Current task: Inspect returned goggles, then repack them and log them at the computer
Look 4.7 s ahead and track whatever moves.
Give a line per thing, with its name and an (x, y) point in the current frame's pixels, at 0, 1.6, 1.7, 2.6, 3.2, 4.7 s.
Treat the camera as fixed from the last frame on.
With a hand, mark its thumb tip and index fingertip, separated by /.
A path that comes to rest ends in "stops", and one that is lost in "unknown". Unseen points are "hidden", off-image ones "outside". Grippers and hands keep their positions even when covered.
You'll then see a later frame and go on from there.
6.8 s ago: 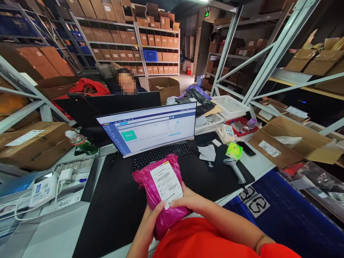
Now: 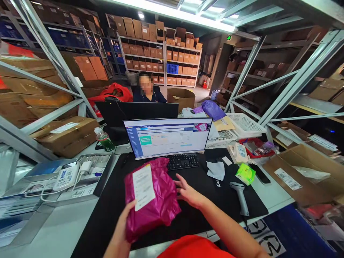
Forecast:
magenta plastic mailer bag: (151, 197) (143, 211) (141, 212) (136, 214) (144, 208) (141, 210)
small black cutter: (203, 164) (205, 172) (206, 172) (197, 163) (204, 167) (204, 167)
left hand: (138, 202)/(139, 196) (130, 230)/(129, 221) (127, 234)/(132, 223) (103, 244)/(108, 241) (133, 213)/(133, 211) (128, 256)/(133, 253)
right hand: (183, 187)/(176, 173) (201, 171)/(202, 174) (203, 175)/(203, 177) (199, 172)/(196, 166) (194, 177)/(192, 170) (148, 252)/(151, 247)

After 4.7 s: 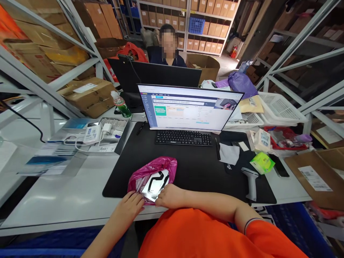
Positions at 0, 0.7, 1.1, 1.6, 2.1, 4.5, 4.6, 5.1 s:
magenta plastic mailer bag: (152, 176) (153, 181) (150, 181) (136, 185) (88, 172) stops
silver box sleeve with goggles print: (155, 184) (155, 184) (155, 184) (147, 193) (136, 196) (179, 165) (177, 168) (174, 167)
left hand: (141, 204)/(145, 203) (139, 205)/(141, 210) (129, 201)/(132, 205) (133, 205)/(136, 196) (149, 196)/(136, 186) unknown
right hand: (157, 206)/(160, 203) (169, 203)/(171, 203) (180, 193)/(181, 194) (166, 197)/(160, 197) (153, 197)/(135, 180) (201, 191)/(194, 169) (203, 182)/(199, 162) (175, 166)/(181, 167)

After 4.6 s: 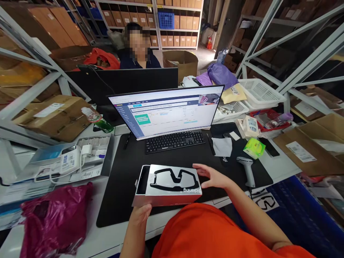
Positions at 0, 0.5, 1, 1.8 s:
silver box sleeve with goggles print: (169, 184) (164, 183) (169, 178) (161, 186)
plain silver inner box: hidden (166, 182) (189, 174) (191, 169)
left hand: (148, 201)/(149, 187) (162, 195)/(153, 172) (172, 188)/(172, 165) (148, 200)/(151, 177)
right hand: (201, 187)/(193, 166) (169, 178)/(176, 176) (185, 175)/(188, 164) (204, 164)/(198, 159)

